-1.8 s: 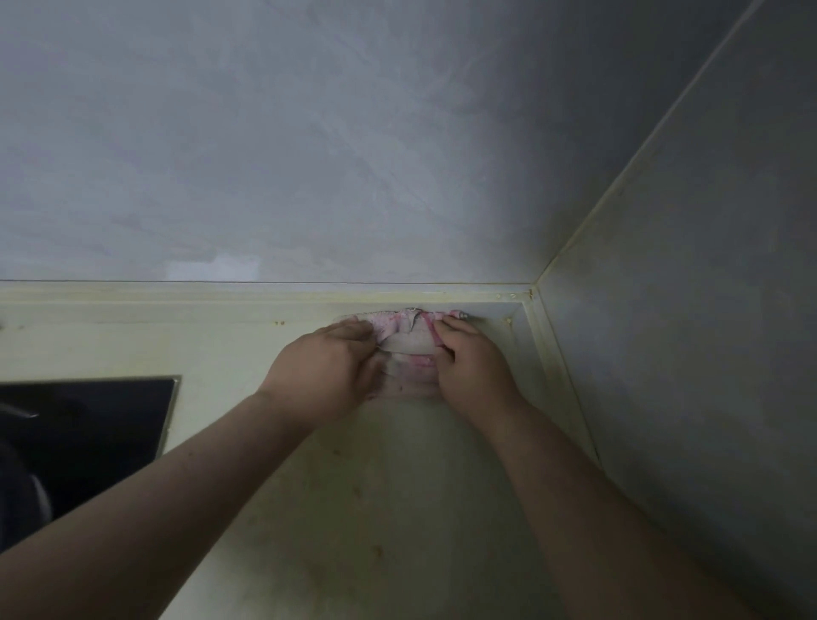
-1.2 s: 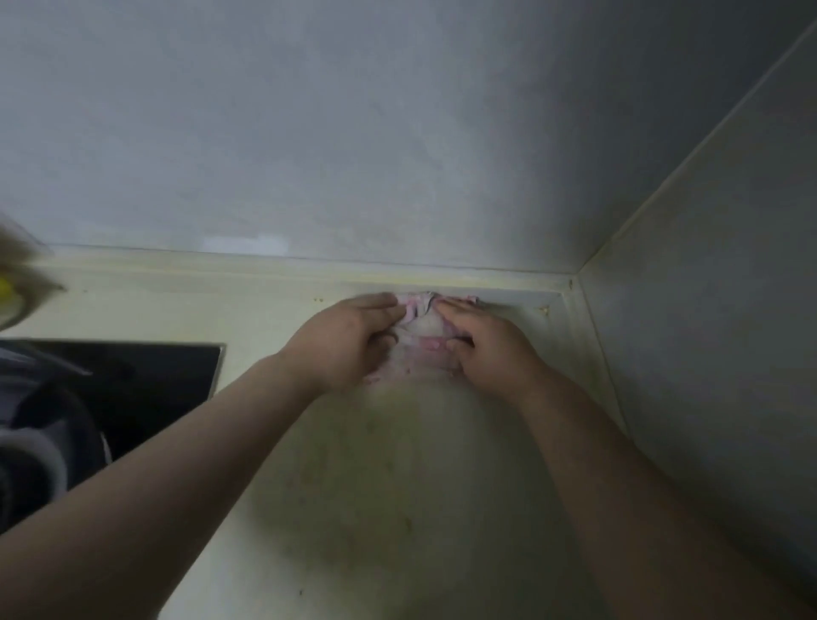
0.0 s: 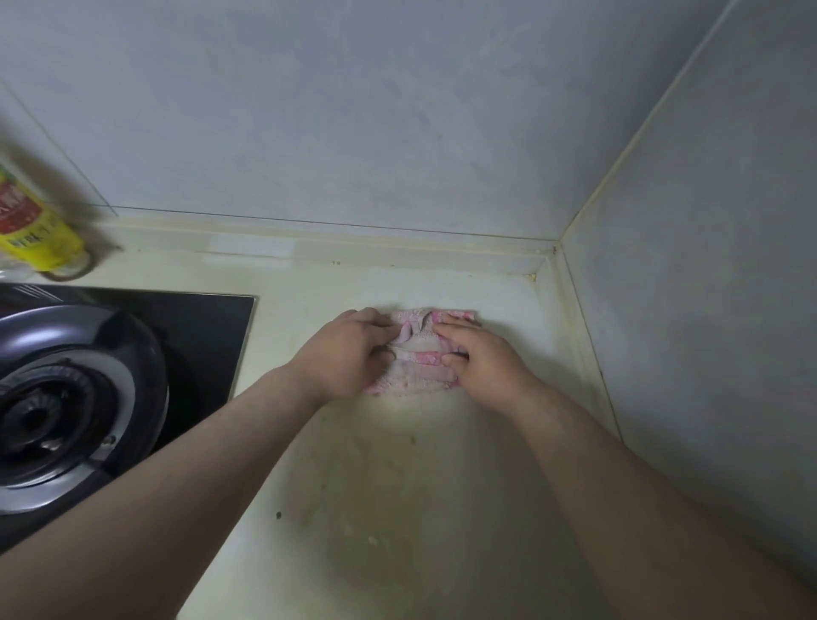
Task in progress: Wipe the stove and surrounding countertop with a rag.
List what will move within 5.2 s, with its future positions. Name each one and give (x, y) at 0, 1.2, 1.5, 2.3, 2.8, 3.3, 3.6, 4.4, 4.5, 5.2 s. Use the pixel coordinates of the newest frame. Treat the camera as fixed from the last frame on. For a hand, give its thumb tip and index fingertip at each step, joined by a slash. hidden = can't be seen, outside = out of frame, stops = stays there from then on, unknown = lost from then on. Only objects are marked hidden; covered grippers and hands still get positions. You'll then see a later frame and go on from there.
pink and white rag: (417, 352) (418, 456) (417, 495) (418, 582) outside outside outside outside outside outside
left hand: (386, 352)/(395, 337) (390, 487)/(390, 436) (390, 529)/(389, 471) outside/(390, 548) outside/(389, 591) outside outside outside outside outside
right hand: (446, 355)/(434, 322) (437, 473)/(441, 417) (440, 509)/(442, 450) (446, 597)/(446, 527) outside/(446, 562) outside outside outside outside outside

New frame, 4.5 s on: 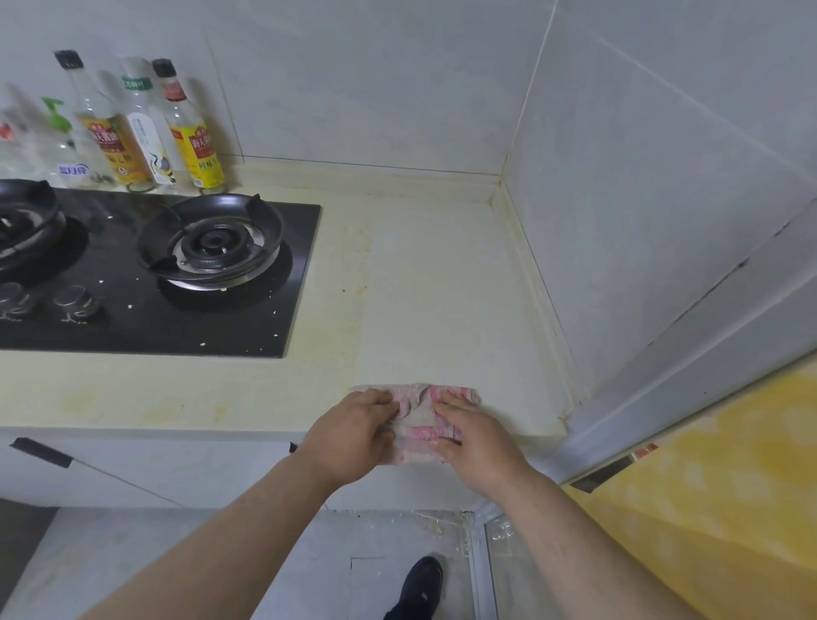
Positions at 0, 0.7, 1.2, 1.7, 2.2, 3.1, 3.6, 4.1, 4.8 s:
pink and white rag: (415, 422) (353, 425) (348, 412) (342, 379) (343, 348) (346, 310) (349, 288) (355, 263) (357, 241)
left hand: (382, 430)/(389, 427) (319, 428)/(333, 420) (313, 413)/(323, 409) (306, 380)/(323, 367) (313, 347)/(321, 350) (321, 306)/(333, 300) (322, 282)/(337, 267) (346, 263)/(342, 234) (338, 233)/(342, 210)
right hand: (435, 435)/(434, 395) (374, 423)/(366, 391) (371, 407)/(365, 376) (364, 374)/(358, 346) (366, 343)/(357, 319) (365, 306)/(359, 285) (366, 291)/(364, 271) (371, 265)/(369, 249) (363, 248)/(372, 225)

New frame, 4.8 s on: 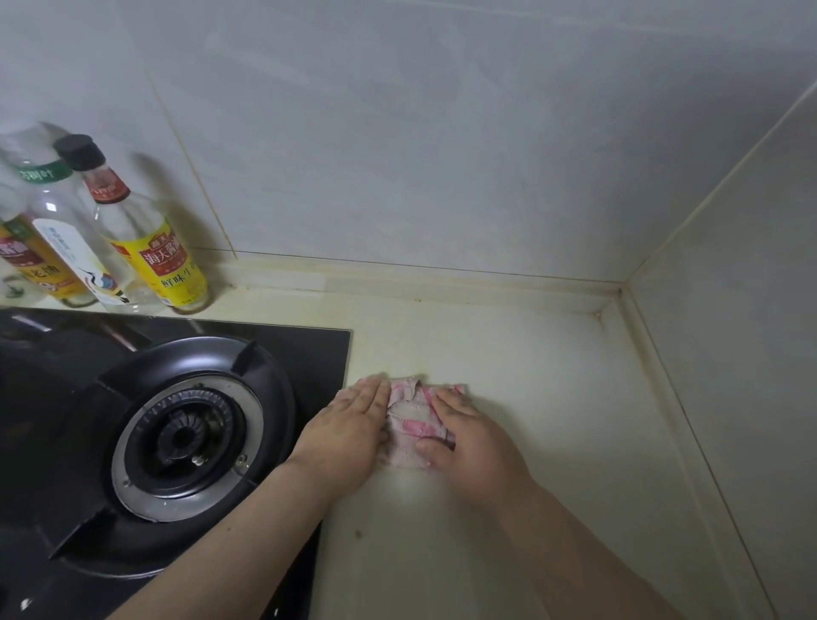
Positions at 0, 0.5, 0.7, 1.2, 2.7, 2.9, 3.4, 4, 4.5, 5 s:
pink and white rag: (410, 422) (410, 375) (410, 359) (409, 336) (385, 316) (360, 316) (301, 314) (273, 316) (298, 325) (231, 311)
left hand: (381, 413)/(386, 365) (383, 369)/(389, 326) (383, 353)/(388, 312) (379, 334)/(385, 294) (287, 405)/(280, 363) (268, 439)/(269, 423) (271, 446)/(277, 441) (270, 475)/(261, 396) (281, 467)/(259, 396) (279, 468)/(256, 394)
right hand: (419, 437)/(431, 383) (422, 385)/(432, 341) (421, 370)/(432, 328) (420, 344)/(431, 308) (347, 325)/(402, 304) (343, 335)/(364, 304) (294, 333)/(286, 309) (277, 339)/(275, 336) (308, 345)/(311, 349) (238, 326)/(229, 313)

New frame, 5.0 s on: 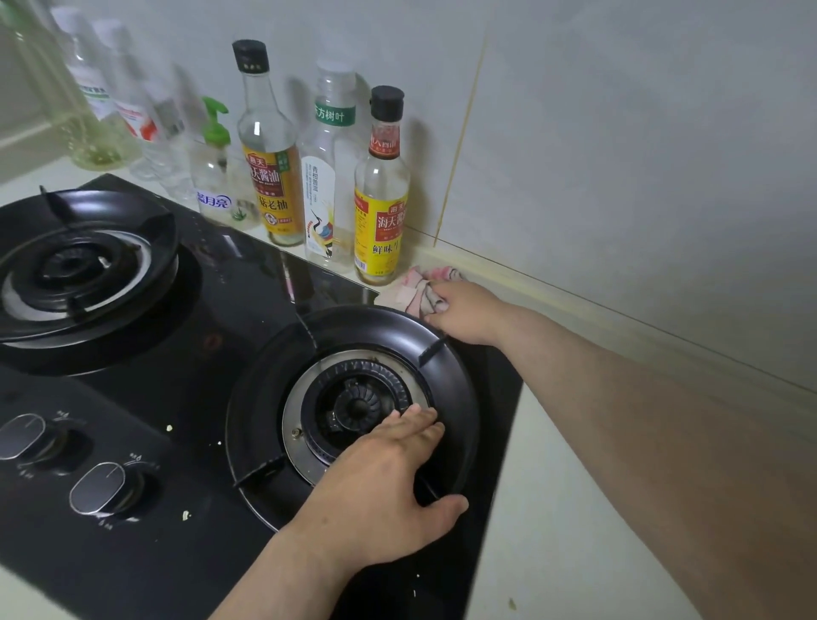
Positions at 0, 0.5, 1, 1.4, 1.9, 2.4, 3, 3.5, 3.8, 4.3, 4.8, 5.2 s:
pink and white rag: (419, 297) (428, 299) (440, 313) (406, 294) (412, 299) (509, 357) (501, 454) (476, 520) outside (472, 565) outside outside
left hand: (470, 493)/(454, 397) (471, 491)/(454, 398) (476, 493)/(461, 396) (477, 502)/(465, 397) (487, 506)/(462, 403) (469, 507)/(454, 403) (470, 504)/(447, 430) (371, 546)/(385, 491) (340, 561)/(377, 517) (344, 548)/(381, 505) (324, 558)/(369, 523) (321, 558)/(371, 520)
right hand: (424, 314)/(413, 297) (443, 329)/(431, 326) (419, 301)/(432, 291) (391, 290)/(413, 291) (399, 299)/(408, 282) (494, 349)/(498, 346) (468, 493)/(479, 446) (471, 544)/(462, 522) outside (476, 574)/(466, 494) outside outside

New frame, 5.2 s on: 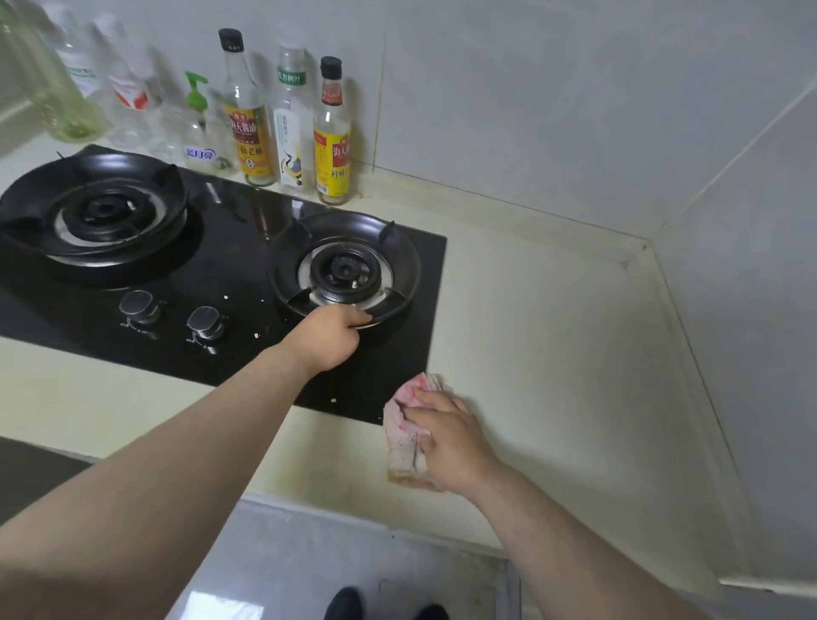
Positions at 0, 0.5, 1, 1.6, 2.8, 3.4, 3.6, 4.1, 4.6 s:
pink and white rag: (414, 430) (407, 492) (429, 531) (409, 499) (337, 487) (301, 475) (272, 467) (369, 435) (311, 429)
left hand: (346, 330)/(368, 314) (341, 388)/(358, 362) (301, 530)/(257, 495) (280, 522)/(231, 492) (254, 486)/(206, 476) (255, 488)/(177, 471) (247, 493)/(182, 470) (257, 490)/(177, 472) (255, 489)/(177, 468)
right hand: (415, 448)/(397, 407) (406, 502)/(382, 475) (444, 526)/(411, 511) (387, 525)/(393, 448) (313, 474)/(342, 411) (269, 486)/(295, 414) (233, 501)/(254, 411) (355, 421)/(358, 405) (278, 441)/(273, 394)

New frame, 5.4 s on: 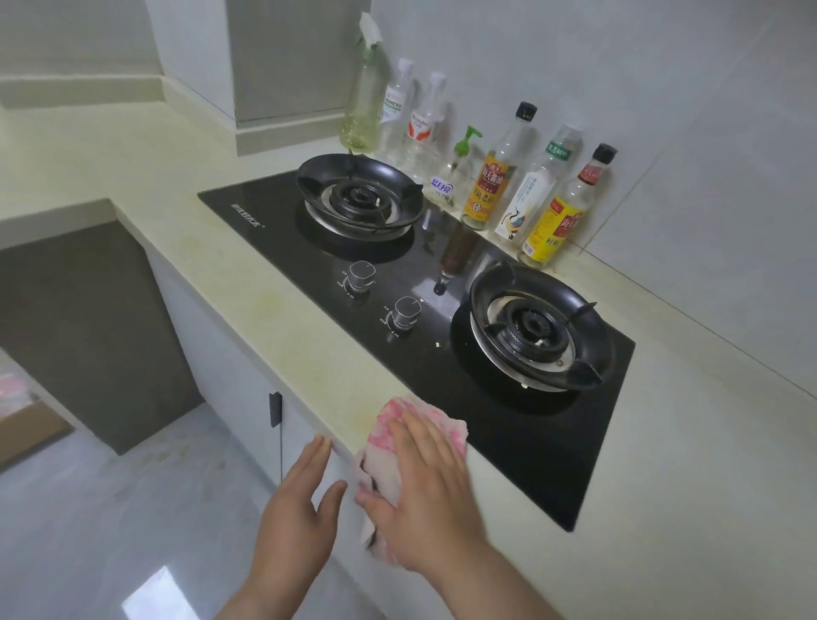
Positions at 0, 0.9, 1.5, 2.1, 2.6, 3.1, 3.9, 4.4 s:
pink and white rag: (406, 470) (449, 516) (346, 405) (441, 363) (420, 369) (443, 272) (433, 315) (411, 397)
left hand: (340, 484)/(326, 437) (324, 428)/(283, 385) (285, 429)/(289, 392) (281, 410)/(290, 397) (283, 416)/(303, 396) unknown
right hand: (356, 492)/(387, 413) (407, 513)/(444, 464) (317, 399)/(344, 352) (442, 353)/(453, 330) (401, 367)/(406, 337) (443, 268)/(438, 249) (426, 306)/(423, 292) (385, 392)/(394, 356)

